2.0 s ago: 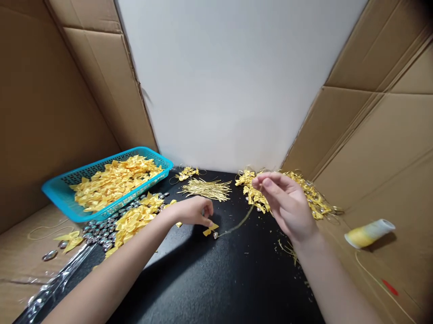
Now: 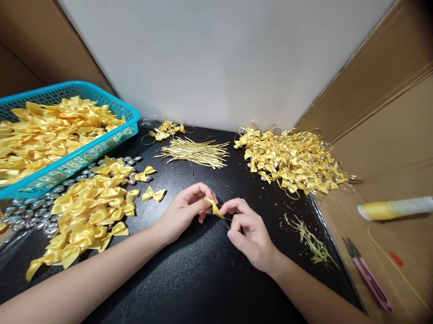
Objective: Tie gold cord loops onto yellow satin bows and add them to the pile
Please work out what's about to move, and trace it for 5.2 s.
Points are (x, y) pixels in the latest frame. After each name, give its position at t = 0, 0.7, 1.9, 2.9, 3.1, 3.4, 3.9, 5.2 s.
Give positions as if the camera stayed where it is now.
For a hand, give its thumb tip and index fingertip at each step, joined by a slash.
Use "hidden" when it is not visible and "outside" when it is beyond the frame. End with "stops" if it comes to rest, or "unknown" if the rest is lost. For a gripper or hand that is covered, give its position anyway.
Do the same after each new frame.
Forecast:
yellow satin bow: (214, 207) (220, 203) (223, 216) (224, 213) stops
long gold thread with needle: (225, 219) (225, 221) (219, 223) (223, 230) stops
left hand: (216, 201)/(211, 202) (213, 199)/(220, 202) (222, 209)/(217, 219) (223, 215)/(213, 229) (221, 215)/(212, 228) (219, 215)/(214, 226) (218, 216)/(216, 222) (218, 219)/(217, 222)
right hand: (228, 232)/(237, 244) (228, 232)/(236, 246) (230, 218)/(232, 234) (230, 223)/(239, 240) (230, 224)/(240, 241) (230, 223)/(239, 240) (230, 223)/(239, 239) (226, 221)/(229, 234)

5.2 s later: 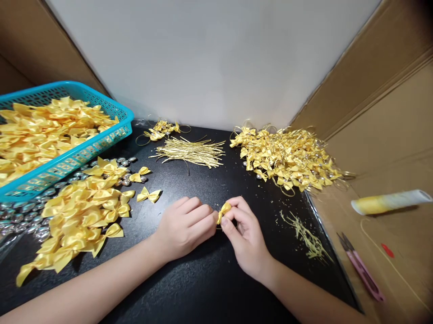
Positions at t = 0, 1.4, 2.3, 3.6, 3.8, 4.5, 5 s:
yellow satin bow: (223, 212) (219, 215) (211, 194) (212, 193) (211, 194) (217, 213) (216, 216)
small silver bell charm: hidden hidden (206, 223) (207, 218) (210, 199) (213, 213) (214, 217)
long gold thread with needle: (219, 229) (226, 230) (226, 227) (243, 170) (263, 167) (264, 182) (265, 190)
left hand: (214, 218)/(213, 221) (215, 214)/(212, 218) (206, 198)/(209, 201) (207, 194)/(210, 195) (206, 196)/(210, 197) (215, 206)/(211, 211) (219, 207)/(211, 198)
right hand: (222, 219)/(224, 233) (221, 211)/(221, 215) (210, 182)/(211, 182) (295, 131)/(297, 128) (368, 116)/(383, 112) (376, 119)/(373, 124) (331, 133)/(339, 138)

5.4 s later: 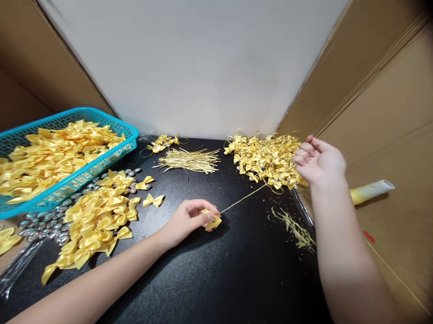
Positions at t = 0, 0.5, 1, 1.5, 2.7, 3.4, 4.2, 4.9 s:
yellow satin bow: (212, 221) (216, 220) (215, 215) (213, 215) (210, 211) (211, 213) stops
long gold thread with needle: (257, 190) (258, 192) (251, 197) hidden (226, 193) (235, 190) (245, 187) (244, 188)
left hand: (218, 216)/(216, 217) (222, 227)/(220, 220) (221, 223)/(220, 211) (219, 223)/(221, 212) (216, 216)/(215, 206) (217, 221)/(219, 209) (216, 226)/(218, 214) (216, 227)/(219, 214)
right hand: (307, 137)/(312, 141) (307, 138)/(311, 142) (271, 146)/(274, 150) (218, 207)/(219, 211) (218, 195)/(226, 196) (218, 208)/(217, 212) (214, 212)/(215, 215) (215, 217)/(217, 216)

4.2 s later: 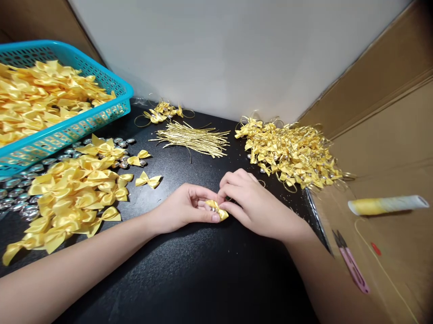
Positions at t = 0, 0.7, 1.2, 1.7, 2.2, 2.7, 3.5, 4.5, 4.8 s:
yellow satin bow: (217, 210) (217, 209) (217, 211) (218, 210) (218, 206) (220, 202) (220, 201) (217, 196) (213, 196)
small silver bell charm: (214, 210) (214, 210) (214, 212) (214, 210) (215, 206) (216, 202) (218, 204) (212, 200) (216, 200)
long gold thread with needle: (261, 182) (260, 182) (260, 182) (237, 195) (225, 202) (238, 195) (257, 183) stops
left hand: (222, 222)/(225, 208) (222, 222)/(225, 207) (222, 222)/(226, 208) (222, 221)/(226, 202) (220, 218)/(221, 200) (218, 201)/(218, 196) (217, 198)/(218, 196) (216, 201)/(216, 191) (217, 204)/(216, 191)
right hand: (220, 205)/(221, 208) (222, 211)/(224, 210) (221, 205)/(226, 211) (250, 188)/(263, 202) (223, 199)/(246, 205) (222, 188)/(247, 195) (214, 215)/(243, 202) (208, 209)/(231, 206) (214, 201)/(243, 200)

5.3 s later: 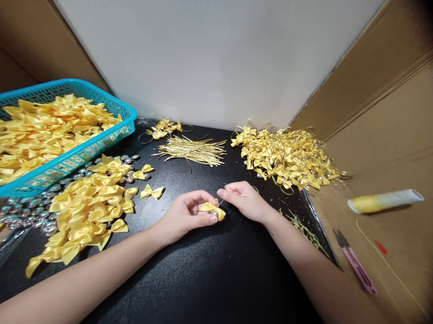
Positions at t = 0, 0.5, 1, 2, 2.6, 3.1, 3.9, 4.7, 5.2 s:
yellow satin bow: (212, 211) (196, 186) (143, 138) (212, 215) (220, 237) stops
small silver bell charm: (214, 214) hidden hidden hidden (216, 238) stops
long gold thread with needle: (221, 202) (235, 177) (229, 155) (251, 183) (250, 194) (244, 196) (229, 212) (239, 187) (239, 187)
short gold cord: hidden hidden hidden hidden hidden hidden (187, 156) (221, 216) (219, 209)
left hand: (218, 219)/(213, 208) (203, 190)/(201, 183) (152, 143)/(152, 125) (208, 216)/(210, 219) (195, 205)/(195, 200) (191, 182)/(182, 180) (184, 160)/(180, 169) (222, 222)/(213, 220) (211, 217)/(204, 225)
right hand: (216, 191)/(240, 200) (242, 176)/(260, 185) (280, 165)/(279, 175) (326, 136)/(328, 139) (301, 135)/(307, 134) (269, 147)/(270, 145) (206, 177)/(204, 155) (231, 210)/(228, 219) (224, 216)/(227, 227)

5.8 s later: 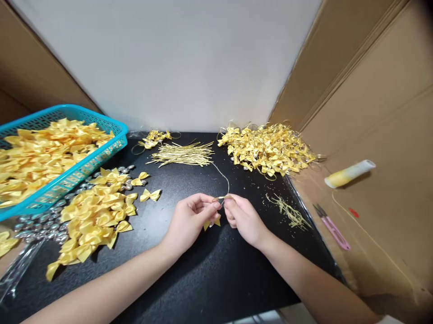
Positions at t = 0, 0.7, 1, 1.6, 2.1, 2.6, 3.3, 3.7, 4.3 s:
short gold cord: (221, 198) (215, 215) (215, 208) (216, 210) (219, 221) (221, 214) (218, 223) (217, 224) (219, 221)
right hand: (224, 196)/(230, 211) (220, 205)/(226, 204) (225, 206)/(220, 205) (224, 204)/(216, 198) (223, 207)/(217, 204) (223, 206)/(227, 206) (220, 208)/(222, 204) (224, 208)/(219, 210) (227, 208)/(225, 219)

